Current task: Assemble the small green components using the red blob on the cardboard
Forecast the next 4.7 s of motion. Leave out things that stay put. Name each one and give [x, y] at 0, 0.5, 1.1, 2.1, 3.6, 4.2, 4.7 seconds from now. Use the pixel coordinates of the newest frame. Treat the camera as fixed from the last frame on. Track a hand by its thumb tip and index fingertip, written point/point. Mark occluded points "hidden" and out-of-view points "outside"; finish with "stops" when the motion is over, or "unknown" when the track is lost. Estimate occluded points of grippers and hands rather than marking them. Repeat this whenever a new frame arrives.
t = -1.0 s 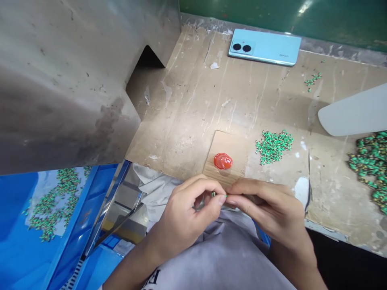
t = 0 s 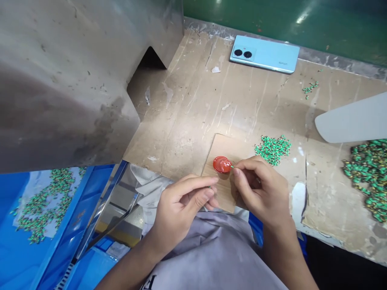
small green pin: [232, 167] [231, 167] [231, 168] [221, 200] hidden hidden hidden
green and brass component: [208, 189] [206, 185] [212, 192] [219, 204] [217, 203] [218, 216] [215, 213]
left hand: [213, 190]/[221, 182] [210, 187]/[214, 181] [216, 191]/[215, 190] [231, 209]/[226, 200] [217, 205]/[213, 201] [230, 229]/[224, 210] [213, 213]/[222, 214]
right hand: [235, 169]/[235, 174] [233, 169]/[233, 175] [232, 170]/[232, 175] [222, 200]/[222, 208] [218, 211]/[214, 207] [223, 218]/[217, 224] [225, 218]/[217, 222]

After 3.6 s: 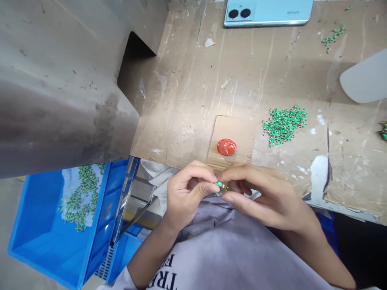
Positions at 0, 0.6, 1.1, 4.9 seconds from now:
green and brass component: [221, 185] [222, 197] [220, 195] hidden
left hand: [221, 187]/[217, 184] [236, 208]/[227, 191] [218, 195]/[226, 195] unknown
right hand: [223, 192]/[219, 189] [229, 199]/[221, 205] [231, 199]/[223, 203] [282, 144]/[277, 145]

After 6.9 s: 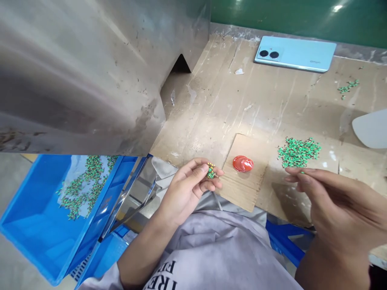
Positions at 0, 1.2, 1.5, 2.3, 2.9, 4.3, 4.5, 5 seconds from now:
bunch of green and brass components: [210, 172] [217, 170] [214, 178] [217, 171] [215, 171] [215, 173] [211, 174] [217, 180]
small green pin: hidden [269, 168] [258, 165] [253, 165] [255, 165] [266, 174] [272, 176] [244, 185]
green and brass component: hidden hidden hidden hidden hidden hidden [228, 173] [236, 184]
left hand: [215, 165]/[213, 166] [224, 167]/[225, 168] [220, 163]/[216, 171] [222, 158]/[231, 166] [236, 172]/[228, 170] [240, 174]/[234, 172] [240, 175]/[234, 172] [246, 190]/[239, 180]

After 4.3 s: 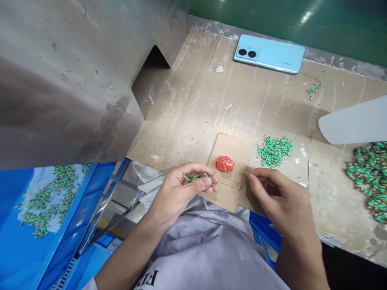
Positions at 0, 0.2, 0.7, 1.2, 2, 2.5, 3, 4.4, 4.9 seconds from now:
bunch of green and brass components: [195, 177] [191, 179] [197, 184] [198, 187] [200, 190] [198, 191] [198, 199] [198, 207] [200, 215]
small green pin: [246, 173] [251, 176] [224, 188] [221, 190] hidden hidden hidden hidden hidden
green and brass component: hidden [208, 176] [216, 187] [220, 194] [220, 197] [220, 198] [221, 200] [221, 205] [222, 208]
left hand: [219, 178]/[214, 175] [220, 179]/[214, 175] [226, 194]/[219, 183] [231, 203]/[220, 188] [233, 204]/[217, 195] [235, 208]/[217, 195] [223, 203]/[227, 200] [218, 207]/[231, 203] [217, 208]/[234, 209]
right hand: [249, 177]/[248, 180] [250, 180]/[250, 182] [225, 188]/[226, 194] [221, 190]/[222, 197] [222, 197]/[222, 207] [221, 203]/[219, 202] [229, 209]/[215, 208] [233, 211]/[221, 214] [230, 212]/[219, 216]

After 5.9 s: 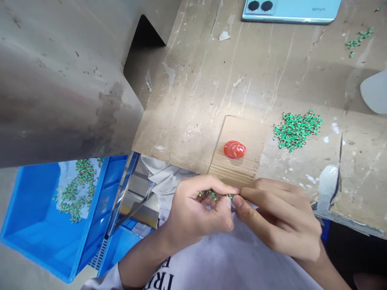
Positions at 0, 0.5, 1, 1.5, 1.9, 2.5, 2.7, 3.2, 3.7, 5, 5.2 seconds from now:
bunch of green and brass components: [207, 195] [207, 195] [204, 192] [209, 190] [205, 190] [209, 189] [217, 183] [193, 169] [211, 176] [209, 184] [209, 183]
green and brass component: [230, 196] [230, 193] [226, 192] [236, 197] [235, 201] [233, 200] [258, 194] hidden hidden hidden hidden
small green pin: hidden hidden hidden hidden hidden hidden hidden hidden [301, 144] [232, 184] [233, 184]
left hand: [230, 198]/[237, 203] [230, 199]/[240, 197] [229, 196]/[236, 198] [254, 216]/[236, 201] [256, 224]/[229, 205] [249, 205]/[231, 204] [246, 196]/[232, 188] [214, 165]/[207, 156] [213, 161]/[222, 177] [233, 181]/[230, 190] [233, 181]/[230, 190]
right hand: [236, 194]/[245, 226] [240, 200]/[233, 215] [238, 199]/[228, 208] [236, 200]/[235, 199] [241, 205]/[241, 208] [241, 209]/[239, 209] [265, 197]/[266, 197] [367, 150]/[369, 148] [303, 147]/[301, 150] [234, 187]/[233, 194] [234, 186]/[232, 192]

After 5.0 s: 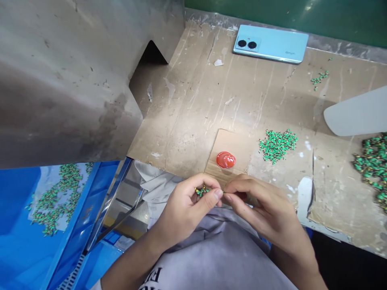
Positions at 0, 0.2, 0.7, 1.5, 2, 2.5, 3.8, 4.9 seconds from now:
bunch of green and brass components: [202, 192] [202, 191] [193, 182] [190, 181] [186, 180] [190, 180] [193, 183] [193, 189]
small green pin: [224, 192] [225, 192] [242, 160] [237, 162] [235, 162] [238, 162] [254, 170] [223, 189]
left hand: [225, 189]/[222, 198] [224, 189]/[221, 198] [223, 180]/[215, 180] [212, 174]/[210, 179] [211, 176]/[203, 179] [216, 175]/[212, 169] [219, 177]/[213, 172] [232, 197]/[222, 192]
right hand: [225, 195]/[224, 201] [225, 194]/[224, 199] [242, 164]/[240, 166] [237, 164]/[237, 168] [236, 166]/[236, 168] [239, 166]/[239, 169] [255, 175]/[255, 178] [223, 190]/[222, 196]

